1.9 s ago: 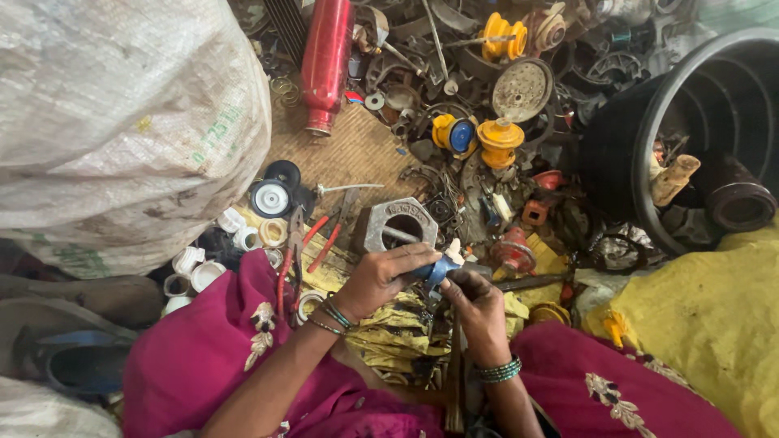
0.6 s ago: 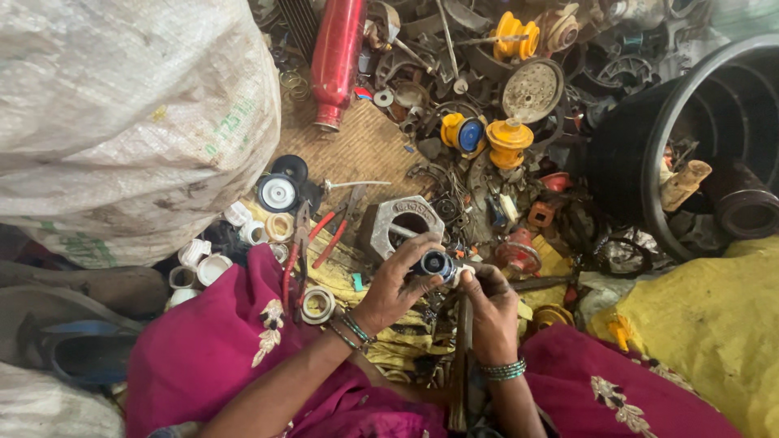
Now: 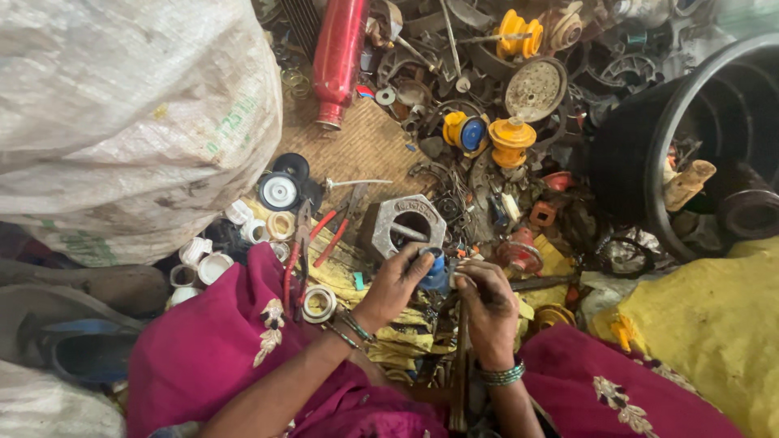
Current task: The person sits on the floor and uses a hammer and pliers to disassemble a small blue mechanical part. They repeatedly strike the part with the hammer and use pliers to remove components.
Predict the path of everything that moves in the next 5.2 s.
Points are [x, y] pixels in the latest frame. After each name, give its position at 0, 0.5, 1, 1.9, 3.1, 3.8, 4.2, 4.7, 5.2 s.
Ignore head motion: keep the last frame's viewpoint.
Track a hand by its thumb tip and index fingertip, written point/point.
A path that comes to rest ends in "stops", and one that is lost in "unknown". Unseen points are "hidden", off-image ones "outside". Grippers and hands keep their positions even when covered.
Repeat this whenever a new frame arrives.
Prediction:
small blue mechanical part: [433, 270] [427, 265] [427, 259] [425, 266] [421, 271] [418, 268] [419, 268] [421, 270] [355, 230]
left hand: [428, 259]/[435, 258] [443, 280]/[433, 250] [440, 270]/[431, 246] [434, 285]/[437, 255] [426, 293]/[436, 262] [426, 284]/[430, 254] [425, 293]/[430, 254] [428, 293]/[431, 259] [371, 228]/[360, 219]
right hand: [459, 281]/[461, 271] [474, 271]/[454, 290] [454, 282]/[444, 288] [454, 281]/[448, 308] [445, 297]/[434, 312] [430, 304]/[430, 293] [447, 288]/[422, 293] [445, 290]/[443, 314] [450, 292]/[442, 292]

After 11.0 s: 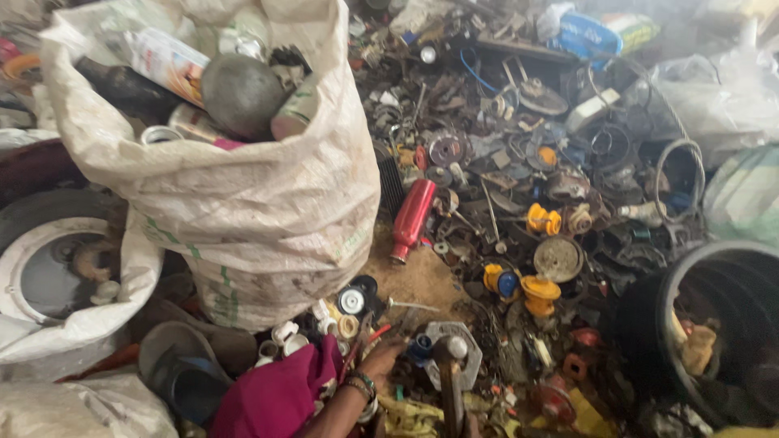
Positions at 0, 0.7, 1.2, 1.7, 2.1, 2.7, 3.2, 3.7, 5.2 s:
small blue mechanical part: [420, 349] [415, 354] [416, 356] [417, 357] [416, 357] [412, 356] [407, 367] [419, 342] [421, 369]
wooden-handled hammer: [450, 383] [448, 391] [456, 388] [483, 385] [498, 378] [495, 375] [483, 388] [463, 381] [482, 390]
left hand: [412, 337]/[415, 337] [403, 343]/[410, 344] [405, 339]/[410, 342] [406, 343]/[412, 348] [405, 343]/[411, 345] [402, 339]/[410, 344] [398, 340]/[405, 343] [410, 332]/[413, 330] [412, 364]/[408, 356]
right hand: [437, 411]/[448, 408] [440, 434]/[456, 424] [443, 432]/[465, 414] [462, 430]/[484, 412] [483, 432]/[497, 418] [483, 426]/[500, 406] [470, 427]/[480, 423] [455, 423]/[468, 410] outside/[491, 422]

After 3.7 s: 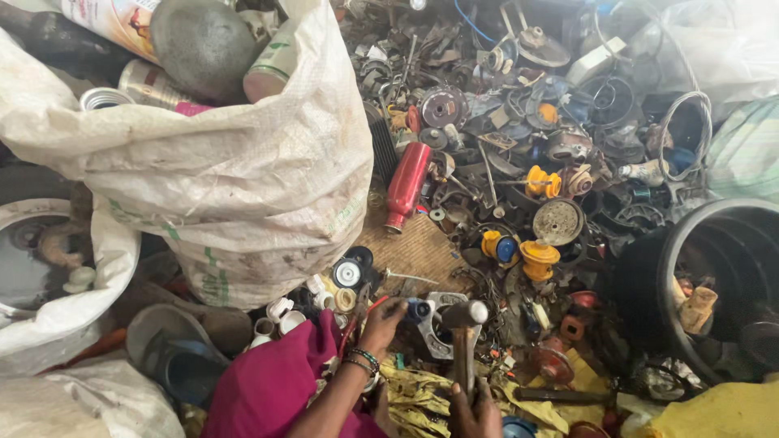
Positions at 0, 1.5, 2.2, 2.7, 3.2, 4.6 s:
small blue mechanical part: [419, 310] [421, 336] [420, 334] [422, 332] [417, 332] [417, 312]
wooden-handled hammer: [464, 347] [486, 357] [518, 339] [506, 343] [472, 354] [413, 400]
left hand: [410, 301]/[412, 299] [412, 332]/[408, 324] [412, 330]/[409, 322] [415, 326]/[410, 318] [411, 326]/[409, 319] [405, 294]/[409, 292]
right hand: [457, 386]/[468, 373] [477, 406]/[494, 386] [494, 393]/[515, 369] [495, 388]/[504, 375] [467, 386]/[478, 378] [421, 426]/[428, 424]

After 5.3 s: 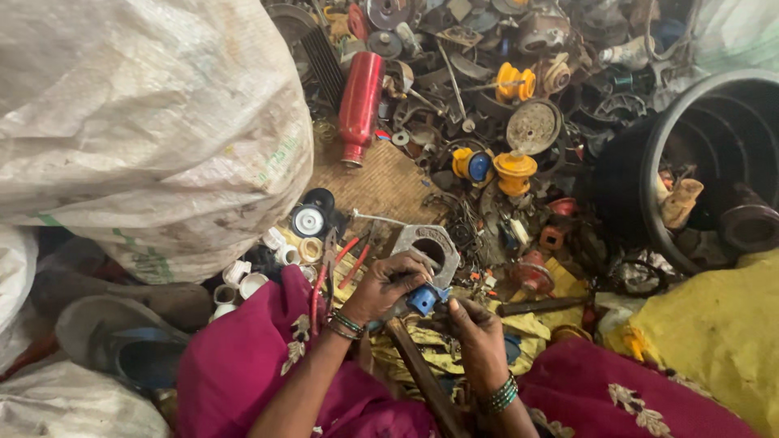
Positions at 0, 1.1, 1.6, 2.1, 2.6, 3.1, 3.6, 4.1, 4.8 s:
small blue mechanical part: [426, 298] [440, 290] [441, 289] [434, 286] [387, 251] [387, 263] [395, 258] [401, 263] [426, 296]
left hand: [426, 279]/[427, 279] [434, 310]/[443, 271] [434, 294]/[439, 266] [419, 273]/[428, 263] [368, 236]/[373, 238] [371, 243]/[381, 242] [411, 258]/[394, 226] [412, 276]/[401, 223] [428, 278]/[438, 255]
right hand: [455, 304]/[441, 302] [466, 303]/[463, 292] [465, 299]/[461, 293] [467, 302]/[465, 289] [432, 324]/[431, 310] [420, 335]/[419, 323] [416, 341]/[418, 324] [419, 342]/[420, 327] [447, 309]/[451, 290]

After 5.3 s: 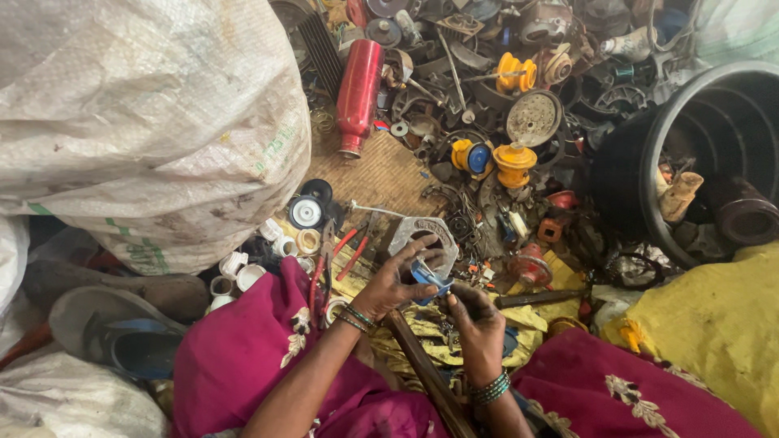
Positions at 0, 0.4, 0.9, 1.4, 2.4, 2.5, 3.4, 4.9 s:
small blue mechanical part: [430, 281] [433, 280] [434, 286] [424, 266] [431, 274] [432, 272] [440, 274] [388, 263]
wooden-handled hammer: [415, 354] [415, 354] [415, 354] [415, 354] [415, 354] [415, 354] [415, 354] [438, 336]
left hand: [434, 293]/[434, 238] [436, 300]/[437, 239] [442, 294]/[439, 250] [428, 275]/[424, 240] [437, 280]/[436, 256] [440, 286]/[439, 259] [441, 284]/[440, 261] [389, 275]/[383, 256]
right hand: [452, 299]/[452, 287] [454, 298]/[451, 289] [458, 296]/[454, 292] [460, 295]/[452, 289] [453, 287]/[456, 272] [455, 285]/[459, 270] [464, 283]/[460, 275] [447, 345]/[475, 299]

